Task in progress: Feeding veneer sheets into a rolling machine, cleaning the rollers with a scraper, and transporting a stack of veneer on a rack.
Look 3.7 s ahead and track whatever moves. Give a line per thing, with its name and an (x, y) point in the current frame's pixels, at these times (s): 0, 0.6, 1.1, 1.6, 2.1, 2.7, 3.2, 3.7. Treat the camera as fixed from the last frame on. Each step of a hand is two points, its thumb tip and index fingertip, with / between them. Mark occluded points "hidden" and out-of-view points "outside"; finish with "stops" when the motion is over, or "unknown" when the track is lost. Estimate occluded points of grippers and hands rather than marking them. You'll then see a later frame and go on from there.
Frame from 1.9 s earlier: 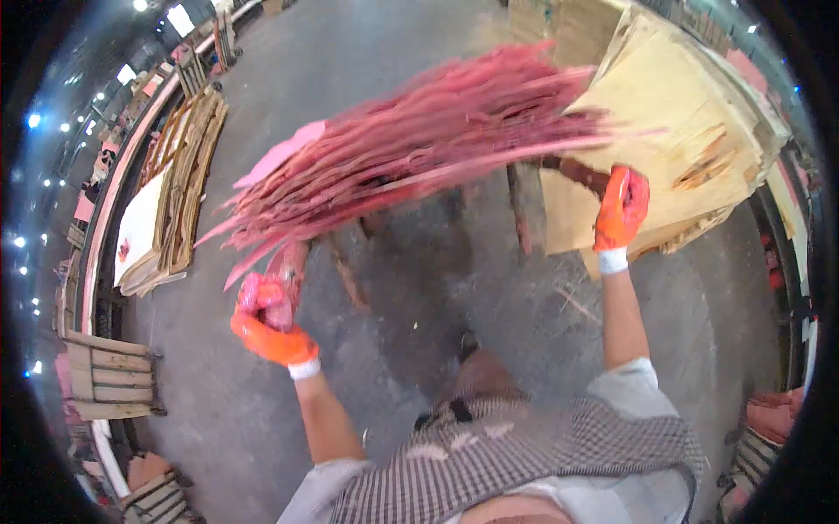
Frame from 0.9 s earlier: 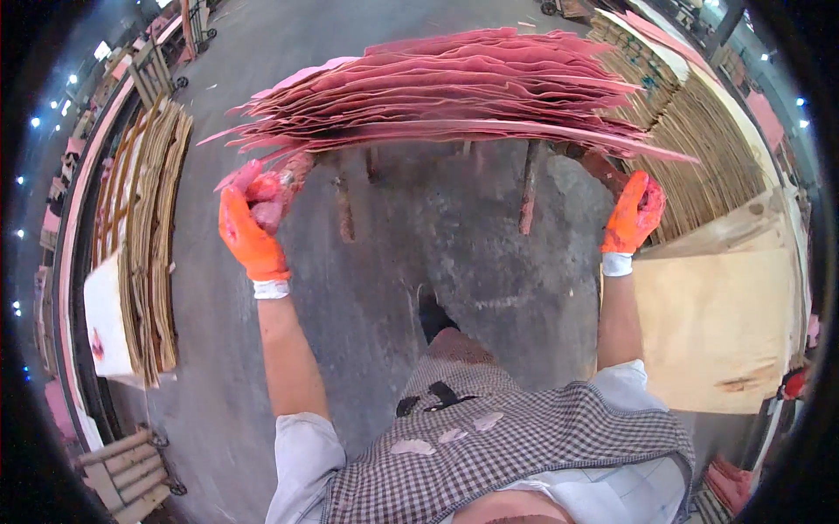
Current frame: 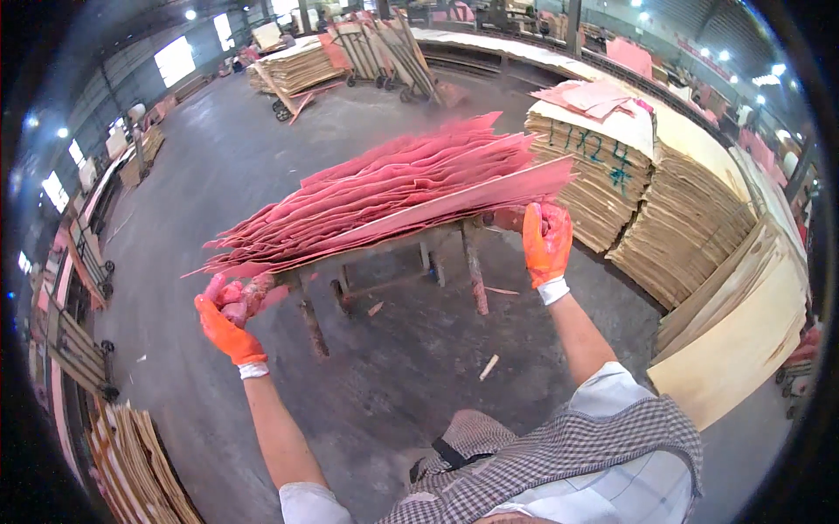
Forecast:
hand cart loaded with pink veneer sheets: (387, 196) (411, 191) (435, 193) (445, 182) (462, 152) (487, 134) (490, 127) (494, 120)
left hand: (197, 296)/(217, 277) (223, 219)/(240, 208) (270, 188)/(285, 182) (298, 149)/(308, 148) (336, 105)/(345, 107) (386, 76)/(395, 79) (405, 59)/(414, 63) (433, 39)/(423, 33)
right hand: (531, 210)/(533, 218) (562, 173)/(567, 167) (558, 189)/(557, 182) (507, 180)/(512, 175) (488, 135)/(489, 130) (522, 104)/(523, 103) (532, 87)/(534, 88) (516, 59)/(532, 50)

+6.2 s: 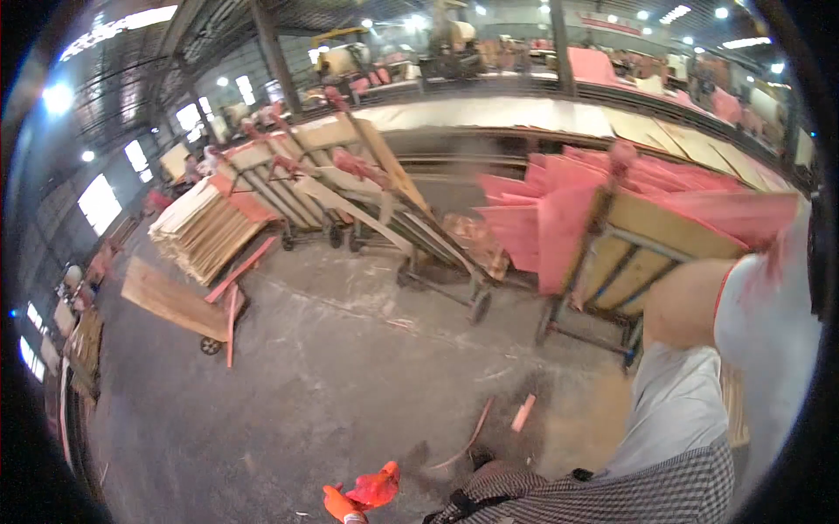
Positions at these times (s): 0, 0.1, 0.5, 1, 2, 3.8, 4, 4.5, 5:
left hand: (331, 487)/(334, 488) (323, 466)/(327, 465) (273, 348)/(290, 343) (266, 340)/(285, 339) (270, 274)/(284, 281) (257, 250)/(256, 255) (261, 244)/(263, 247) (261, 246)/(264, 242) (247, 252)/(250, 247)

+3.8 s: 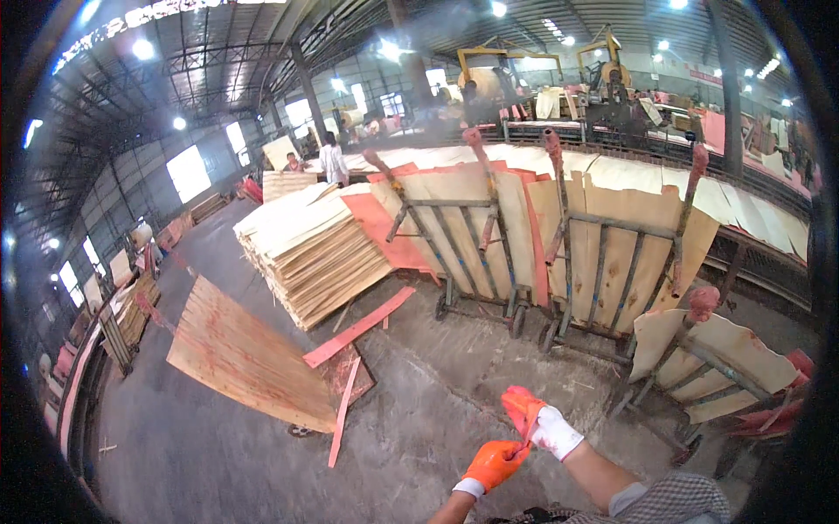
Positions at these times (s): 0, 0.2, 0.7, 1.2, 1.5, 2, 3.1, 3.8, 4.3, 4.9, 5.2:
empty hand cart with pink-stained backing board: (701, 371) (701, 371) (701, 371) (701, 371) (701, 371) (701, 371) (687, 407) (654, 452) (614, 500) outside outside
left hand: (529, 449)/(518, 452) (537, 436)/(536, 439) (534, 438)/(539, 429) (508, 454)/(513, 444) (508, 456)/(513, 447) (586, 422)/(582, 408) (620, 399)/(639, 414) (509, 501)/(547, 513) outside outside outside
right hand: (532, 403)/(518, 396) (536, 379)/(521, 368) (540, 370)/(530, 362) (485, 363)/(475, 358) (480, 362)/(474, 350) (662, 359)/(689, 309) unknown

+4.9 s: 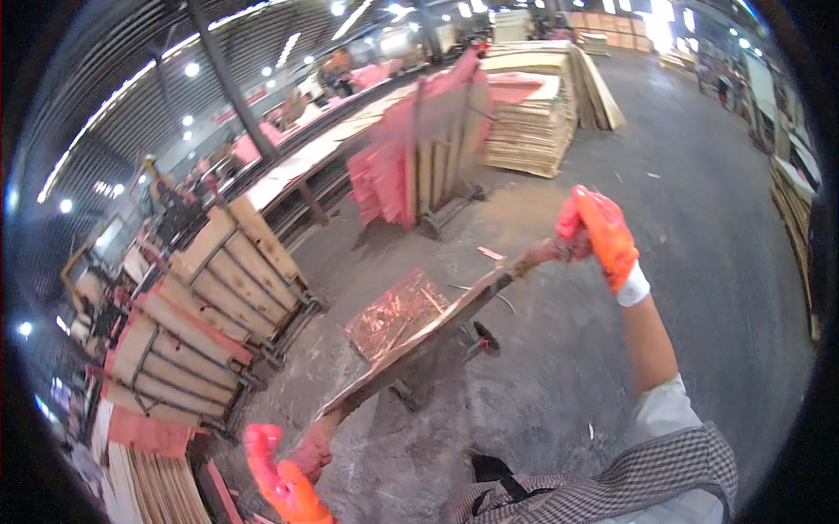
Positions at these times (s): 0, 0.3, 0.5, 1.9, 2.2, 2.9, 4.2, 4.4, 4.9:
empty hand cart with pink-stained backing board: (419, 334) (456, 367) (475, 416) outside outside outside outside outside (567, 495)
left hand: (277, 463)/(256, 433) outside/(291, 502) outside unknown
right hand: (582, 191)/(575, 226) (683, 235)/(669, 262) (758, 317)/(736, 348) unknown

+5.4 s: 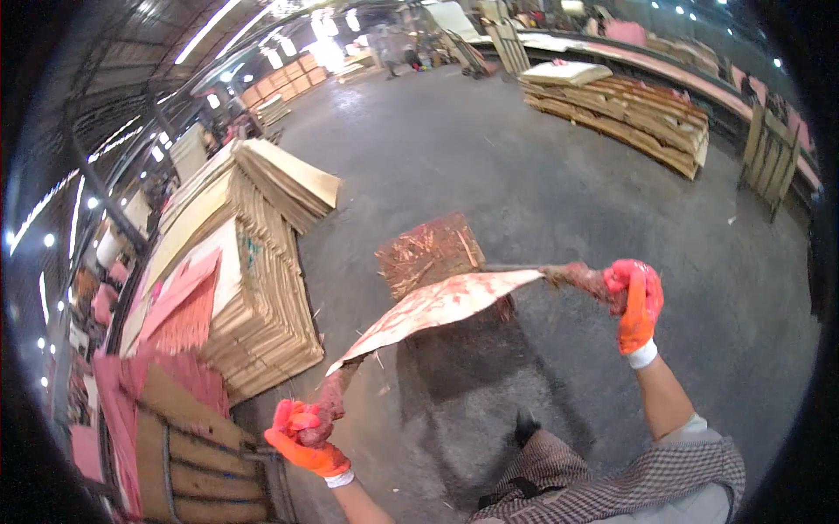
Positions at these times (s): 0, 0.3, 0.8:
empty hand cart with pink-stained backing board: (439, 299) (410, 189) (362, 129)
left hand: (265, 435)/(279, 404) (254, 314)/(266, 301) (280, 204)/(288, 198)
right hand: (634, 267)/(618, 271) (532, 182)/(519, 191) (455, 113)/(450, 118)

